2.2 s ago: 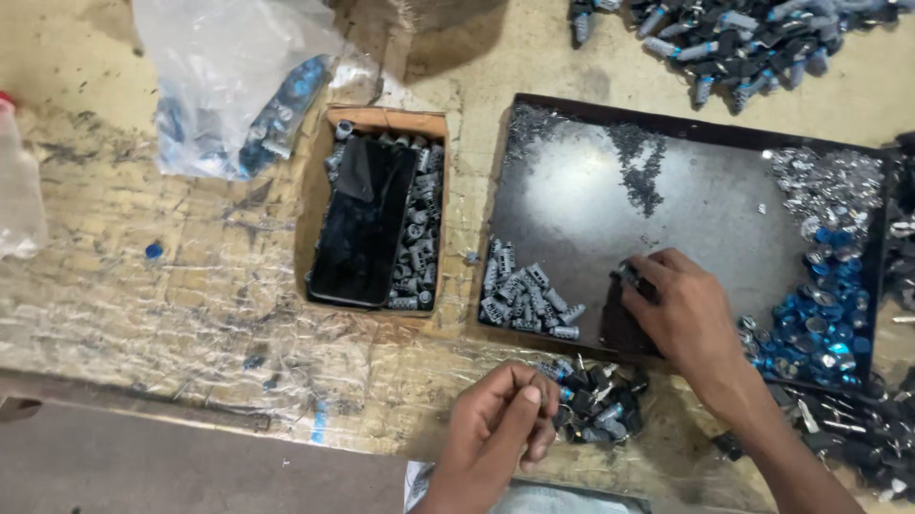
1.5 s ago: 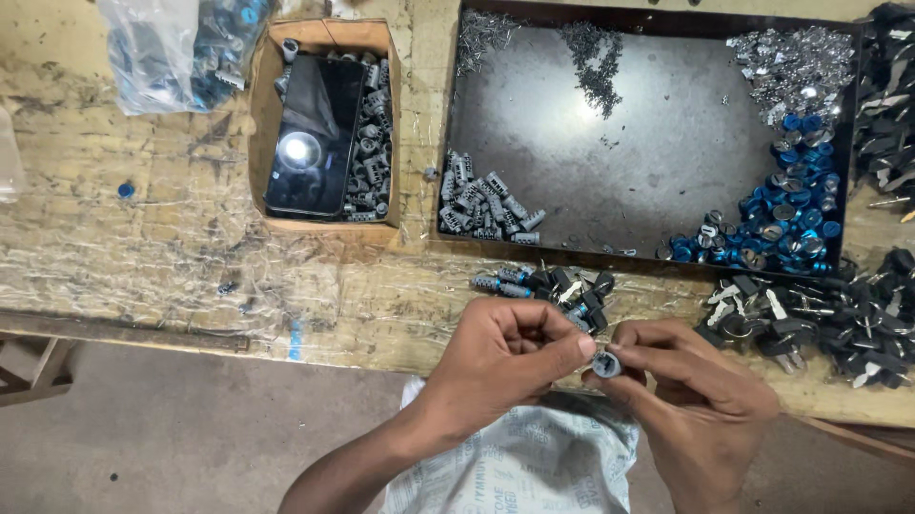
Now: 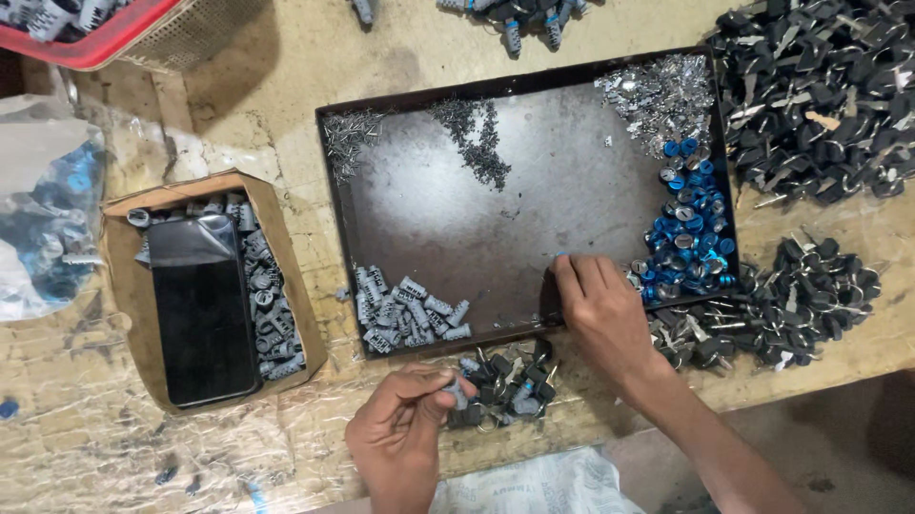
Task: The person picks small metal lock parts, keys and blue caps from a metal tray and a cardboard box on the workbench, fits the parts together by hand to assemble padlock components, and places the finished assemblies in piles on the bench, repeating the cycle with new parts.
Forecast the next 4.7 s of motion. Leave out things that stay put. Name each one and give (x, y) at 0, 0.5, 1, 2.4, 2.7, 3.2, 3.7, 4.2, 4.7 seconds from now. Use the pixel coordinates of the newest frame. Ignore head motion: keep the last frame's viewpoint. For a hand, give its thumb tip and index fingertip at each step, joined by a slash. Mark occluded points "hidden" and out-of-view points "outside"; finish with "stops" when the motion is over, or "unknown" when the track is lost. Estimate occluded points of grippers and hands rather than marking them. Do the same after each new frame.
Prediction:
grey lock cylinder: (456, 394) (486, 409) (567, 505) (540, 510) hidden hidden hidden (551, 399) (551, 399)
blue lock cap: hidden (623, 288) (572, 511) (548, 504) outside (557, 490) (559, 443) (561, 401) (561, 401)
black-headed keys on a ring: hidden hidden hidden (596, 489) outside (577, 426) (582, 389) (572, 397) (572, 397)
left hand: (448, 391)/(448, 382) (478, 405)/(481, 398) (558, 493)/(551, 483) outside/(556, 486) outside (562, 436)/(574, 421) (581, 451)/(585, 414) (576, 446)/(574, 438) (543, 445)/(539, 438)
right hand: (573, 288)/(566, 258) (566, 306)/(562, 279) outside/(601, 494) (603, 484)/(603, 458) outside (590, 427)/(583, 413) (605, 152)/(610, 143) (603, 145)/(599, 142) (625, 150)/(615, 142)

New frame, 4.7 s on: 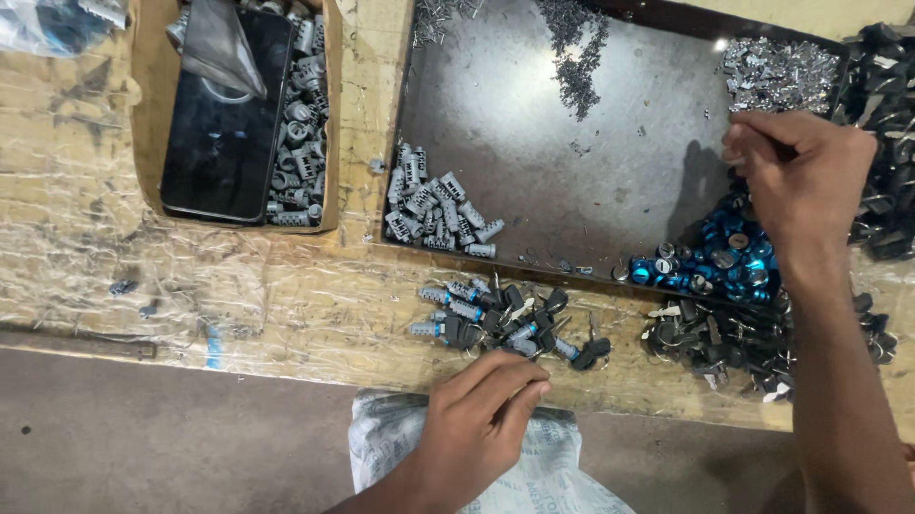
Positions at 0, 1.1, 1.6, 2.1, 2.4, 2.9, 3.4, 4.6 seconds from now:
left hand: (540, 387)/(539, 379) (532, 445)/(548, 431) (479, 367)/(475, 364) (497, 355)/(503, 363) (521, 389)/(527, 385) (513, 408)/(508, 399) (465, 341)/(472, 352) (448, 323)/(459, 334)
right hand: (739, 125)/(732, 112) (557, 457)/(541, 444) (596, 173)/(597, 167) (564, 338)/(561, 331) (560, 391)/(554, 383) (542, 381)/(539, 366) (499, 49)/(493, 33) (490, 207)/(501, 202)

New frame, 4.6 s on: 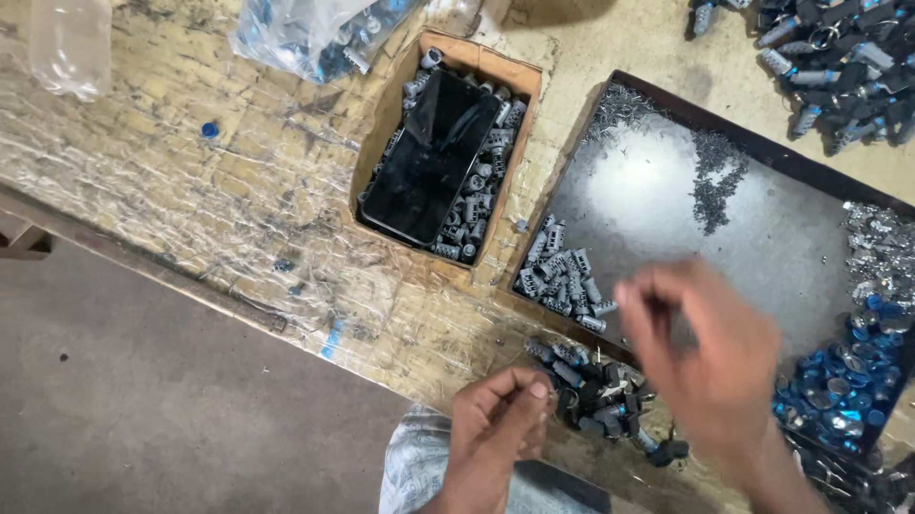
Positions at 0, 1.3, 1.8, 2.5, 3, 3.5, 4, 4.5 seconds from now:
grey lock cylinder: (605, 307) (605, 307) (640, 309) (637, 496) (635, 506) (625, 504) outside (554, 468)
left hand: (544, 388)/(551, 401) (564, 434)/(572, 439) (550, 404)/(557, 421) (622, 482)/(623, 494) (626, 495)/(610, 504) (617, 488)/(608, 496) outside/(642, 513) (551, 458)/(552, 450)
right hand: (627, 298)/(639, 297) (618, 433)/(607, 425) (657, 338)/(664, 303) (626, 507)/(656, 475) (625, 506)/(653, 485) (615, 507)/(643, 485) (618, 513)/(637, 499) (745, 420)/(753, 416)

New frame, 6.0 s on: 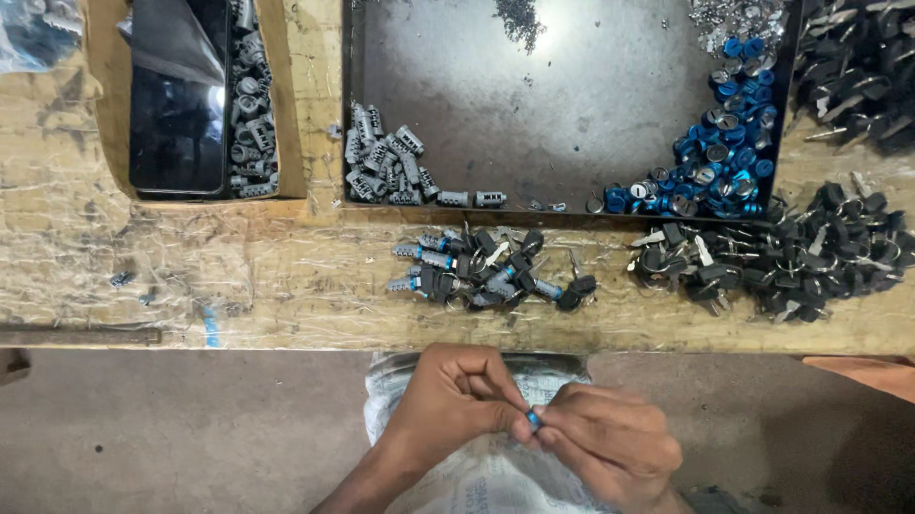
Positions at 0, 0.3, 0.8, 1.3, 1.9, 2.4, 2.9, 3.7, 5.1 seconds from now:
grey lock cylinder: (526, 417) (506, 390) (476, 350) (508, 350) hidden hidden (507, 300) hidden (475, 273)
blue lock cap: (533, 418) (541, 415) (486, 347) (516, 347) (517, 373) (517, 397) hidden hidden (488, 269)
black-headed keys on a ring: (655, 257) (655, 257) (666, 246) (643, 305) (556, 375) (537, 379) (549, 301) hidden (512, 266)
left hand: (529, 415)/(521, 401) (542, 429)/(546, 416) (490, 353)/(488, 337) (523, 354)/(525, 345) (535, 412)/(532, 406) (512, 403)/(520, 384) (505, 342)/(542, 306) (527, 323)/(530, 315) (450, 311)/(458, 319)
right hand: (540, 430)/(545, 408) (518, 435)/(547, 409) (664, 254)/(689, 255) (653, 321)/(655, 295) (551, 388)/(559, 399) (532, 403)/(550, 406) (612, 295)/(605, 295) (598, 220)/(596, 215) (569, 121)/(553, 105)

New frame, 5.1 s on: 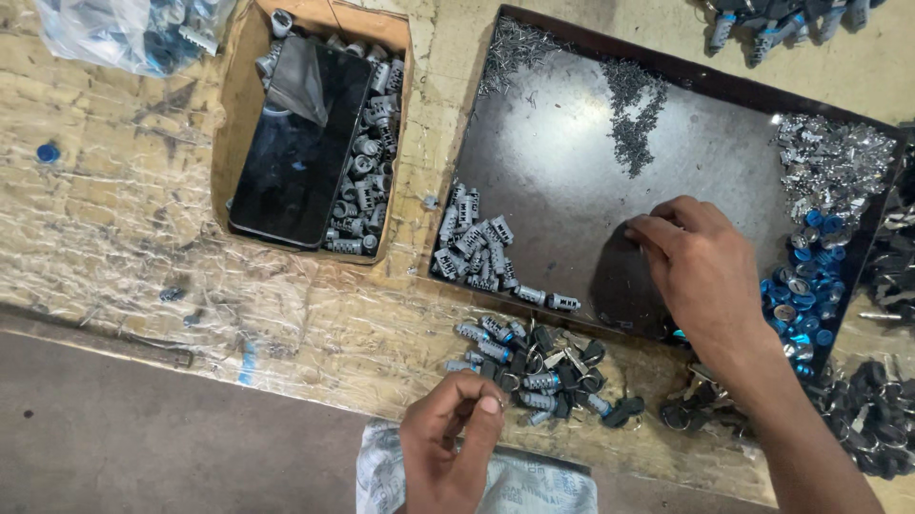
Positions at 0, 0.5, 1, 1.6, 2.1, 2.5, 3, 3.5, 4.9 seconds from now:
grey lock cylinder: (563, 301) (563, 301) (563, 301) (563, 301) (563, 301) (563, 301) (563, 301) (563, 301) (611, 282)
left hand: (494, 400)/(499, 410) (557, 407)/(556, 417) (582, 453)/(577, 447) (588, 462)/(579, 462) (540, 431)/(543, 426) (488, 380)/(493, 391) (485, 370)/(493, 382) (548, 425)/(559, 429) (510, 380)/(518, 399)
right hand: (643, 240)/(631, 221) (629, 381)/(622, 367) (601, 443)/(605, 434) (602, 452)/(607, 438) (573, 418)/(591, 386) (552, 114)/(544, 106) (579, 180)/(589, 176) (562, 431)/(585, 437) (616, 295)/(620, 266)

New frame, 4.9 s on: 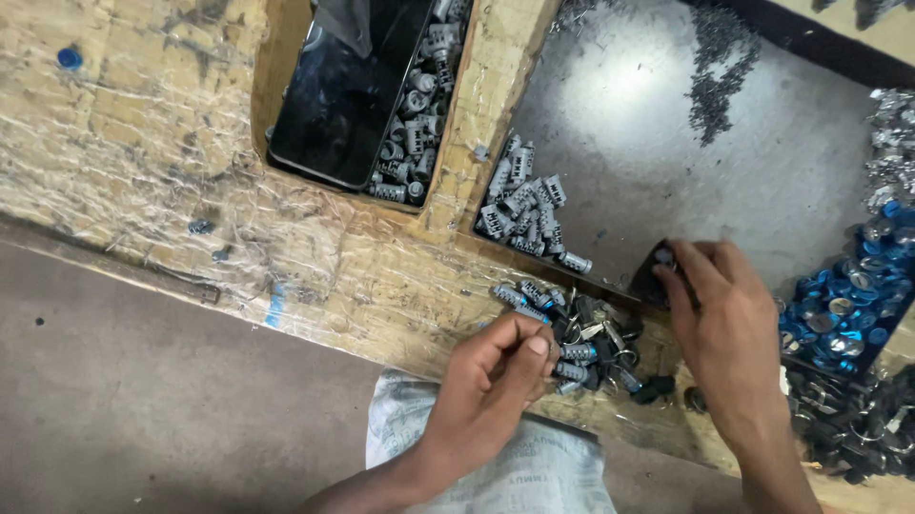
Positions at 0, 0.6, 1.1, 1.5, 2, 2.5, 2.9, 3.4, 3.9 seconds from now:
grey lock cylinder: (665, 257) (644, 441) (627, 454) (609, 446) (539, 383) (545, 384) (601, 419) hidden hidden
blue lock cap: hidden hidden hidden hidden hidden (734, 247) (696, 344) (623, 374) (561, 400)
left hand: (547, 347)/(552, 367) (626, 430)/(623, 439) (620, 446)/(595, 446) (618, 466)/(604, 436) (532, 382)/(534, 364) (540, 388)/(540, 368) (599, 425)/(594, 414) (568, 498)/(573, 476) (561, 406)/(570, 395)
right hand: (664, 271)/(674, 241) (611, 448)/(647, 419) (607, 444)/(652, 442) (594, 447)/(619, 440) (707, 320)/(699, 305) (757, 266)/(763, 253) (703, 361)/(708, 353) outside/(578, 485) (662, 422)/(687, 388)

